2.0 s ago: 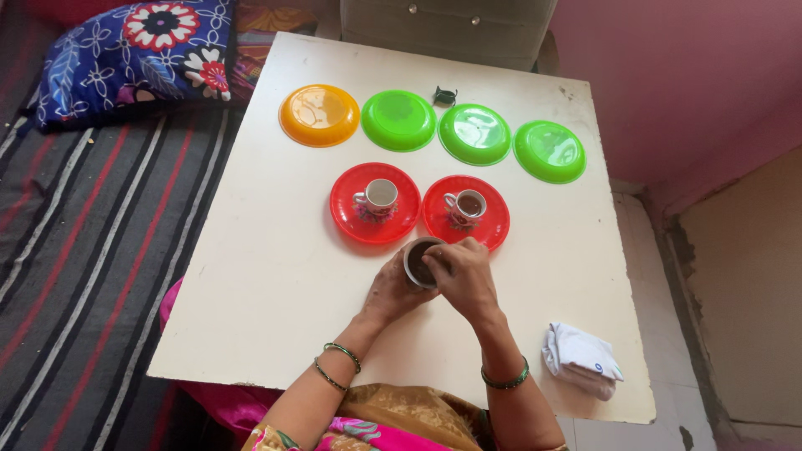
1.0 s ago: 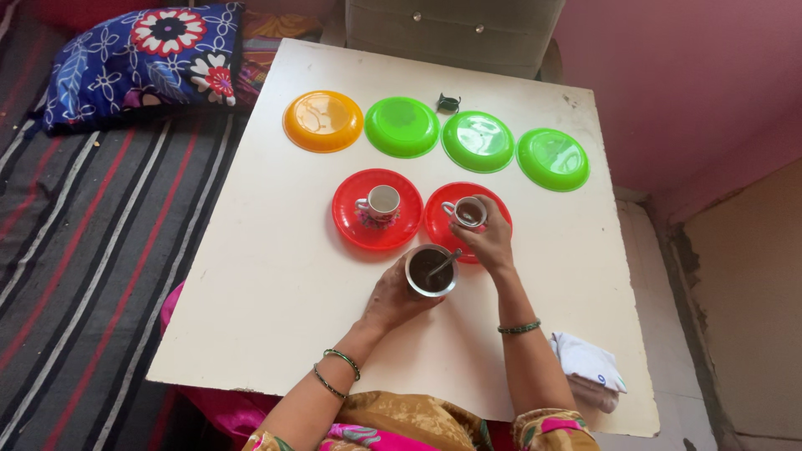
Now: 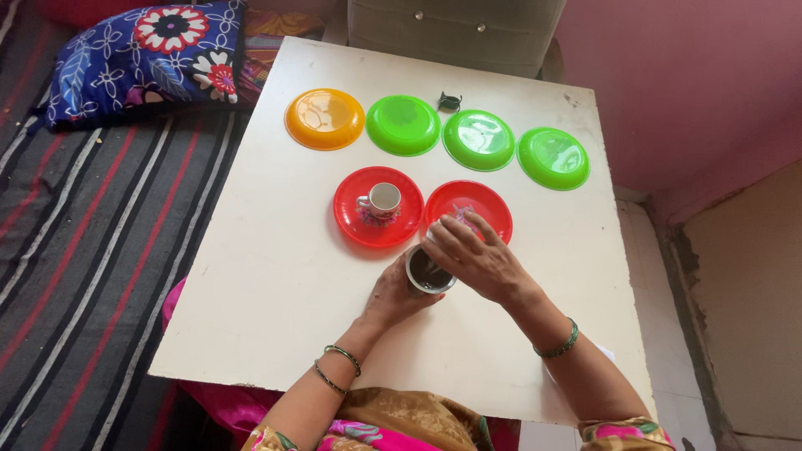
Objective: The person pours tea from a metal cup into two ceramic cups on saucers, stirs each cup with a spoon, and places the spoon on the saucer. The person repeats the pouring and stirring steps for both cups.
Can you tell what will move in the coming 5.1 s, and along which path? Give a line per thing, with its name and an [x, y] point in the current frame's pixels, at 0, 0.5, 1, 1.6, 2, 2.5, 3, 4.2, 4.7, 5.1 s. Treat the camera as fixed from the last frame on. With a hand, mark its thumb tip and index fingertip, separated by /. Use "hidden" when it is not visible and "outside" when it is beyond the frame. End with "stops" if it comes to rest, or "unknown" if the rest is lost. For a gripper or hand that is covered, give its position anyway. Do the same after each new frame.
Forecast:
metal spoon: [444, 262] [444, 262] [444, 262] [438, 272] [439, 280] [443, 269] [441, 264] [432, 270] [429, 272] [444, 266]
patterned white ceramic cup: [441, 238] [483, 205] [472, 213] stops
right hand: [450, 252]/[425, 237] [461, 215]/[487, 187] [479, 230]/[498, 200] [435, 269]/[434, 260] [446, 280]/[441, 271] [448, 274]/[445, 266] [447, 271]/[443, 264] [438, 273]/[431, 264] [433, 274]/[429, 267] [449, 269]/[447, 262]

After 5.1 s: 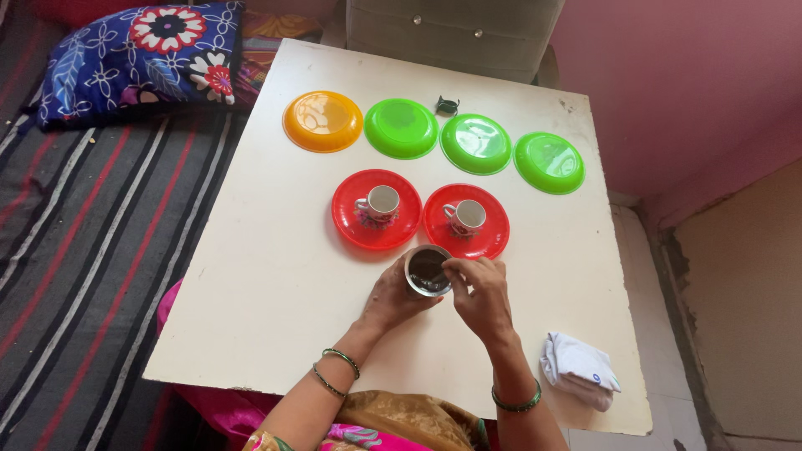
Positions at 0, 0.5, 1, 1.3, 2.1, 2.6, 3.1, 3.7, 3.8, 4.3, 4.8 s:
metal spoon: [441, 271] [444, 271] [441, 281] [431, 290] [435, 308] [434, 311] [439, 311] [440, 316] [436, 315] hidden hidden
right hand: [446, 273]/[444, 266] [449, 274]/[446, 268] [447, 276]/[443, 269] [440, 278]/[434, 270] [444, 287]/[438, 281] [447, 292]/[437, 285] [453, 293]/[441, 286] [454, 299]/[438, 289] [450, 301]/[434, 289] [445, 273]/[439, 264] [436, 271]/[435, 263]

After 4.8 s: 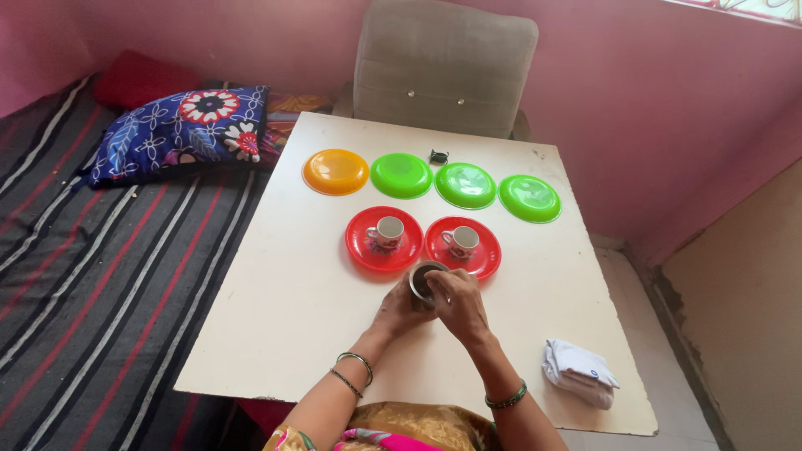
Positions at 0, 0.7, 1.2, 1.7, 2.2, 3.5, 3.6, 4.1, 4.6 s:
steel tumbler: [427, 284] [431, 287] [430, 290] [431, 290] [421, 293] [415, 297] [416, 294] stops
left hand: [440, 311]/[426, 264] [443, 316]/[425, 267] [442, 318]/[425, 270] [440, 323]/[432, 271] [434, 329]/[424, 274] [430, 327]/[415, 276] [430, 325]/[414, 276] [435, 316]/[422, 274] [433, 317]/[420, 274]
right hand: [431, 281]/[429, 274] [460, 422]/[446, 360] [446, 423]/[440, 373] [442, 410]/[425, 392] [445, 408]/[431, 372] [434, 404]/[423, 378] [435, 404]/[424, 378] [433, 402]/[419, 385] [437, 416]/[422, 392]

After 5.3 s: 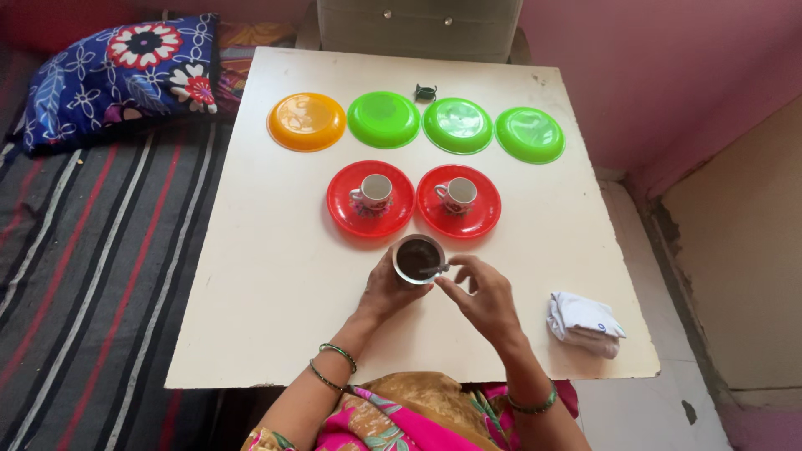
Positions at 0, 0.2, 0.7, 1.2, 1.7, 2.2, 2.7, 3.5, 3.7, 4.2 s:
metal spoon: [435, 269] [425, 266] [420, 254] [421, 268] [434, 255] [427, 251] [420, 257] [427, 262] [415, 266] [426, 272]
right hand: [442, 280]/[453, 263] [425, 270]/[426, 262] [426, 259]/[422, 249] [424, 269]/[423, 257] [439, 255]/[437, 248] [430, 254]/[429, 247] [425, 260]/[421, 254] [434, 266]/[430, 259] [421, 268]/[417, 263] [433, 272]/[431, 265]

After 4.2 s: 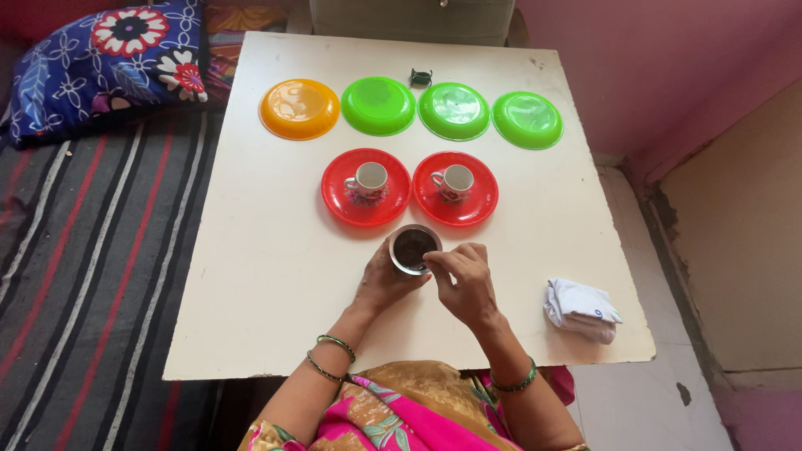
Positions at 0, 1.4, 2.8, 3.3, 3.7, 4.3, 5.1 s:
metal spoon: [424, 263] [443, 248] [437, 267] [439, 249] [434, 265] [437, 260] [444, 256]
right hand: [431, 262]/[429, 256] [466, 251]/[469, 248] [454, 269]/[455, 264] [454, 257]/[455, 252] [442, 265]/[443, 259] [465, 258]/[468, 249] [478, 250]/[479, 243]

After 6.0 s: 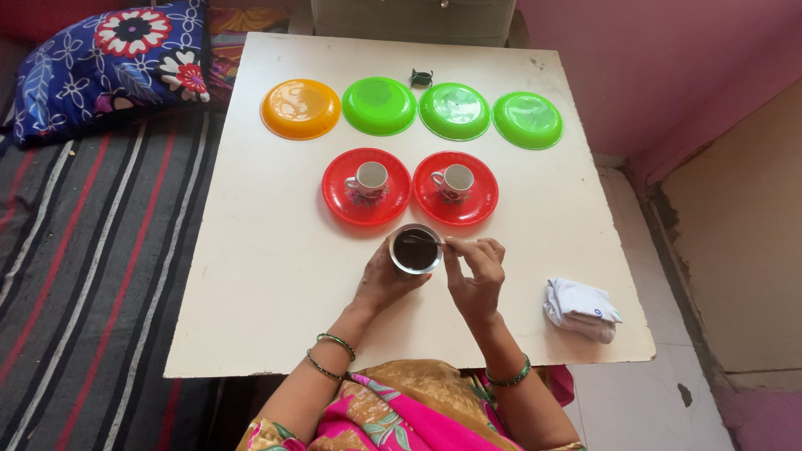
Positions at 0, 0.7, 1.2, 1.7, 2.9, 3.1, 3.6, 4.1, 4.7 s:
steel tumbler: [416, 251] [415, 250] [414, 250] [414, 250] [415, 251] [416, 251] [409, 250] [340, 229] [300, 228]
metal spoon: [434, 243] [430, 264] [437, 261] [439, 257] [446, 252] [448, 250] [454, 247] [426, 196] [399, 245]
patterned white ceramic cup: [371, 179] [371, 179] [371, 179] [371, 179] [371, 179] [371, 179] [371, 179] [371, 179] [370, 214]
red plastic saucer: [367, 188] [367, 188] [367, 188] [367, 188] [367, 188] [367, 188] [367, 188] [367, 188] [365, 221]
left hand: [429, 277]/[412, 231] [428, 276]/[412, 231] [428, 276]/[411, 229] [428, 277]/[411, 230] [430, 279]/[412, 230] [432, 282]/[413, 231] [426, 277]/[407, 231] [366, 250]/[332, 208] [331, 245]/[289, 206]
right hand: [444, 245]/[449, 240] [444, 263]/[446, 258] [467, 258]/[470, 249] [472, 256]/[475, 247] [479, 254]/[482, 245] [480, 253]/[485, 246] [494, 248]/[494, 241] [452, 203]/[453, 196] [410, 244]/[401, 243]

